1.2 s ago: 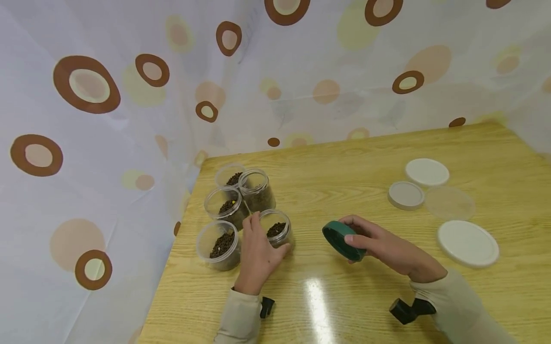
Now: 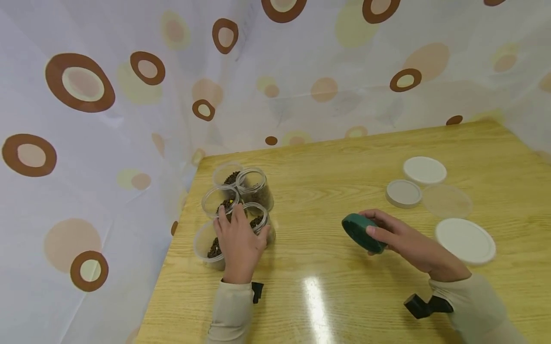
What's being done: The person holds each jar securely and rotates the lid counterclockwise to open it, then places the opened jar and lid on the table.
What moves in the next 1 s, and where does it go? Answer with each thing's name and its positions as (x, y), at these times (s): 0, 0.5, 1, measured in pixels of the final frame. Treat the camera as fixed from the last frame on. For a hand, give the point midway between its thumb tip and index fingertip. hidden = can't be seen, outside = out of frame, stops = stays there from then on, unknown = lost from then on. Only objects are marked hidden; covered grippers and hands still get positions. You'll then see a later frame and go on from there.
green jar lid: (363, 233) (381, 220) hidden
right hand: (366, 217) (378, 211) unknown

